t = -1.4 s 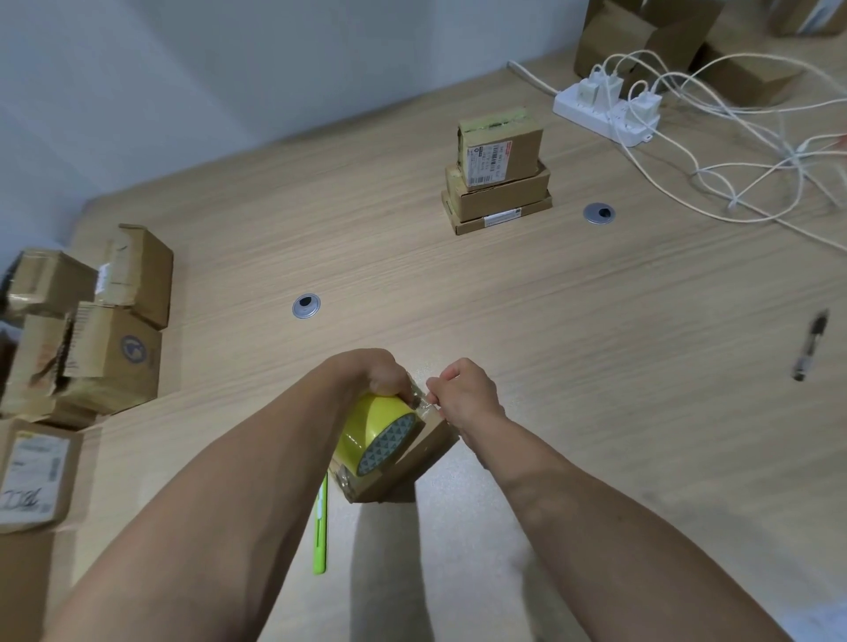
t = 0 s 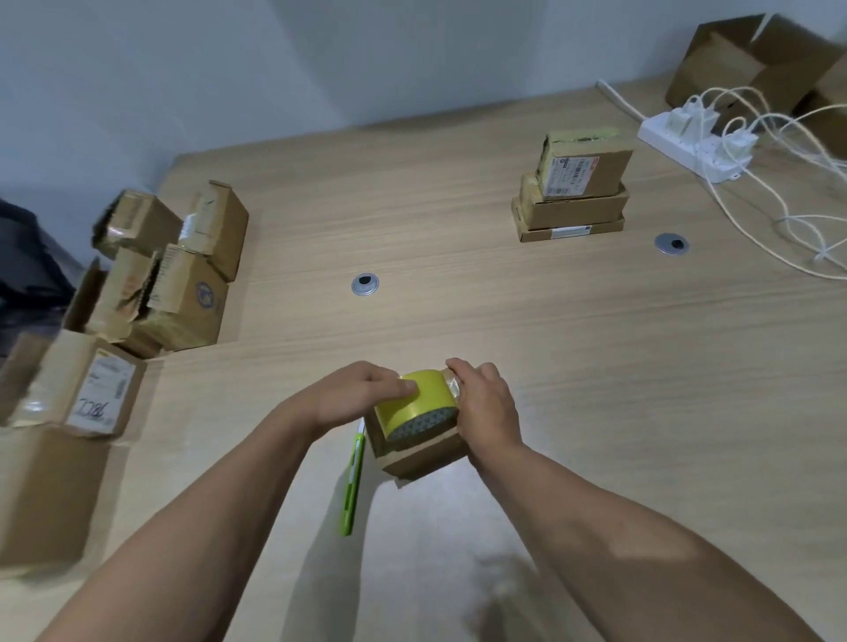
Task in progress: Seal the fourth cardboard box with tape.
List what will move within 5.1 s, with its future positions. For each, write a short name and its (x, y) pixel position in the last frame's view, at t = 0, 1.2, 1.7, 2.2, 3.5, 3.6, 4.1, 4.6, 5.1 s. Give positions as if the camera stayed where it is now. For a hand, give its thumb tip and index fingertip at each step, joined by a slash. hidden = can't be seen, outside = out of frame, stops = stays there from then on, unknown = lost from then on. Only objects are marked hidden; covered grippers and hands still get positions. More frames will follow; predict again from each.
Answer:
yellow tape roll: (417, 409) (376, 420) (371, 423) (324, 458) (364, 421) (365, 403) (416, 382) (455, 380) (431, 378)
small brown cardboard box: (423, 443) (413, 444) (415, 442) (406, 434) (433, 416) (429, 408) (454, 407) (468, 419) (466, 411)
left hand: (418, 382)/(397, 412) (394, 390)/(363, 418) (369, 398)/(342, 427) (345, 420)/(310, 452) (384, 391)/(378, 401) (379, 379)/(375, 384) (418, 360)/(404, 388) (465, 350)/(437, 378) (438, 348)/(401, 370)
right hand: (469, 397)/(448, 360) (420, 370)/(409, 371) (425, 376)/(422, 386) (424, 377)/(423, 385) (476, 358)/(461, 373) (476, 365)/(458, 378) (494, 359)/(479, 369) (485, 336)/(480, 368) (480, 341)/(484, 365)

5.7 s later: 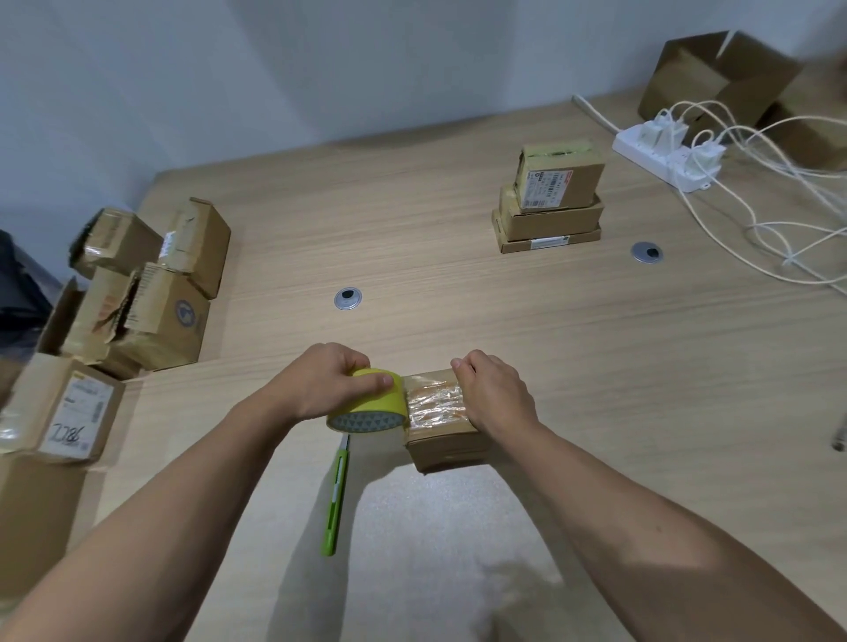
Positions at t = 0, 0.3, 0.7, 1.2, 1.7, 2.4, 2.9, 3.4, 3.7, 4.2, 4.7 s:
yellow tape roll: (369, 402) (357, 416) (365, 425) (372, 418) (379, 410) (446, 411) (390, 423) (371, 424) (351, 423) (330, 443) (366, 440)
small brown cardboard box: (443, 420) (442, 420) (442, 419) (443, 419) (430, 429) (431, 452) (431, 440) (428, 439) (425, 437) (422, 435) (435, 434)
left hand: (391, 376)/(357, 396) (384, 387)/(353, 406) (388, 398)/(358, 419) (400, 395)/(368, 407) (391, 387)/(382, 398) (464, 385)/(440, 399) (407, 399)/(369, 418) (394, 401)/(348, 420) (365, 394)/(329, 416) (363, 412)/(328, 430) (387, 414)/(355, 431)
right hand: (461, 356)/(464, 378) (460, 355)/(464, 380) (461, 357)/(463, 379) (472, 362)/(473, 389) (477, 381)/(467, 403) (464, 394)/(453, 397) (464, 386)/(459, 405) (466, 384)/(462, 403) (470, 388)/(466, 404) (467, 387)/(465, 406) (477, 384)/(475, 403)

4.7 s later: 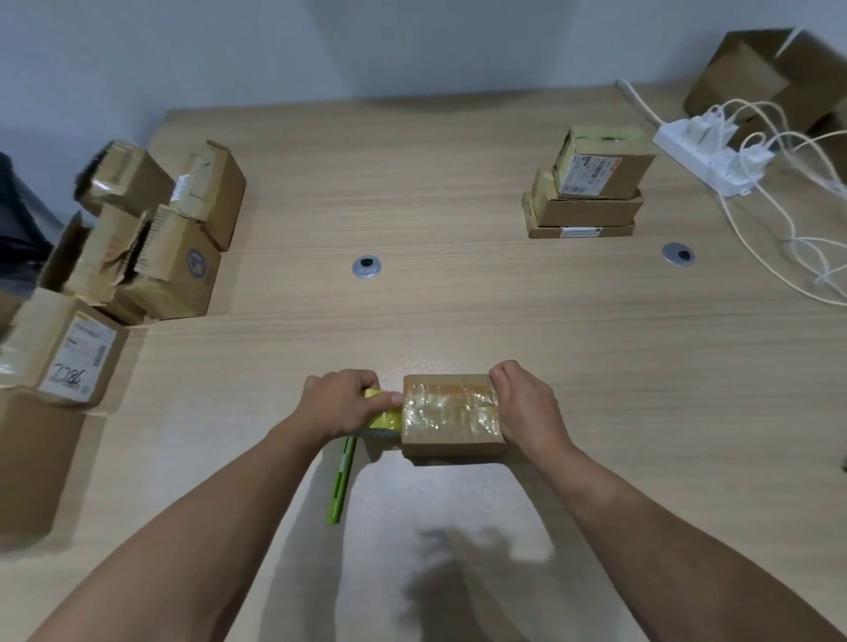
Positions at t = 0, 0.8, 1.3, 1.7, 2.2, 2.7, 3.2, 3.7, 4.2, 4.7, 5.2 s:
yellow tape roll: (383, 414) (422, 433) (433, 430) (428, 425) (416, 424) stops
small brown cardboard box: (453, 416) (481, 422) (487, 423) (489, 417) stops
green utility knife: (341, 478) (341, 478) (341, 478) (341, 478) (338, 467) (347, 394) (413, 413) (414, 396) (392, 375) (353, 454) (353, 470)
left hand: (407, 390)/(371, 404) (421, 407)/(419, 417) (430, 405)/(423, 413) (411, 388)/(425, 406) (345, 435)/(326, 433) (338, 407)/(333, 410) (407, 396)/(403, 392) (413, 383)/(403, 376) (379, 374)/(366, 379) (363, 413)/(356, 405) (433, 406)/(449, 401)
right hand: (502, 370)/(497, 389) (493, 359)/(508, 369) (505, 355)/(517, 370) (511, 352)/(521, 370) stops

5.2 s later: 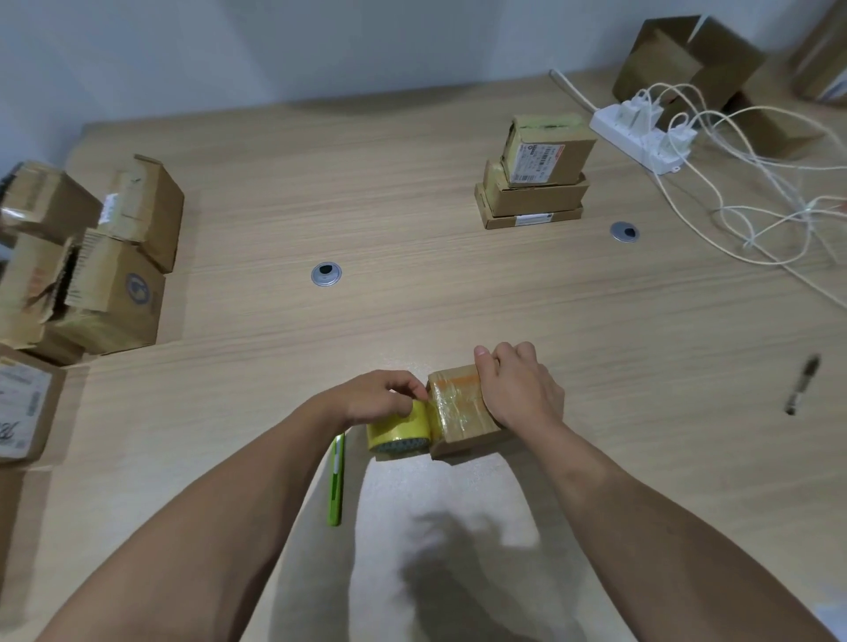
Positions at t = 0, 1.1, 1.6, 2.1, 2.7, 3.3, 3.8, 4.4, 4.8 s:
yellow tape roll: (400, 428) (372, 449) (330, 450) (258, 493) (223, 530) (227, 519) stops
small brown cardboard box: (470, 410) (462, 405) (484, 398) stops
left hand: (413, 408)/(428, 400) (380, 403)/(385, 410) (330, 404)/(338, 410) (241, 482)/(258, 450) (204, 576)/(214, 574) (218, 559)/(201, 570) (215, 559)/(213, 569) (202, 420)/(218, 425) (372, 409)/(382, 417)
right hand: (486, 345)/(495, 363) (481, 345)/(488, 355) (342, 401)/(353, 389) (275, 436)/(278, 449) (251, 431)/(251, 445) (236, 446)/(261, 437) (249, 429)/(261, 430) (286, 398)/(285, 408) (420, 372)/(411, 382)

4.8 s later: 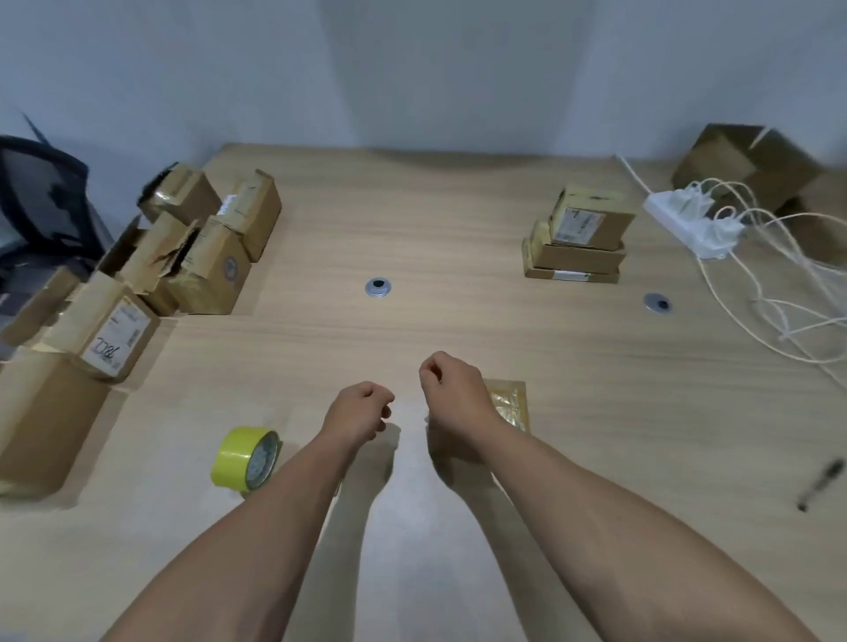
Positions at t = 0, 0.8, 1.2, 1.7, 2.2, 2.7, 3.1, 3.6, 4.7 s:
small brown cardboard box: (496, 410) (479, 415) stops
left hand: (387, 396)/(394, 405) (449, 393)/(467, 407) (475, 394)/(465, 399) (447, 403)/(461, 416) (467, 383)/(458, 408) (443, 387)/(452, 413) (465, 400)/(457, 397) (448, 387)/(450, 413) (485, 411)/(465, 404)
right hand: (433, 371)/(424, 379) (503, 383)/(526, 365) (491, 391)/(537, 366) (518, 394)/(534, 375) (498, 382)/(522, 383) (526, 382)/(521, 383) (497, 397)/(533, 377) (523, 383)/(521, 382) (485, 405)/(531, 378)

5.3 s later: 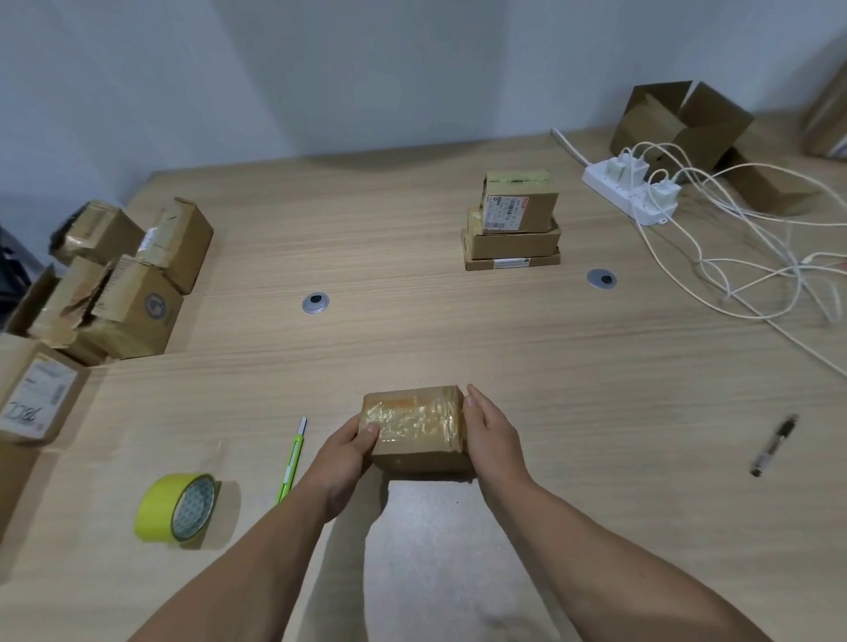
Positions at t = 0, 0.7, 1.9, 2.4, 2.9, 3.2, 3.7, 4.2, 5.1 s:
left hand: (372, 428)/(389, 422) (386, 391)/(392, 387) (386, 382)/(379, 409) (400, 396)/(385, 403) (381, 400)/(394, 399) (403, 405)/(400, 395) (380, 420)/(394, 403) (362, 427)/(381, 423) (377, 420)/(375, 410)
right hand: (469, 393)/(465, 381) (412, 382)/(442, 361) (419, 376)/(437, 368) (415, 389)/(442, 360) (435, 386)/(447, 357) (437, 384)/(448, 356) (446, 383)/(447, 358) (449, 386)/(460, 392) (422, 411)/(439, 402)

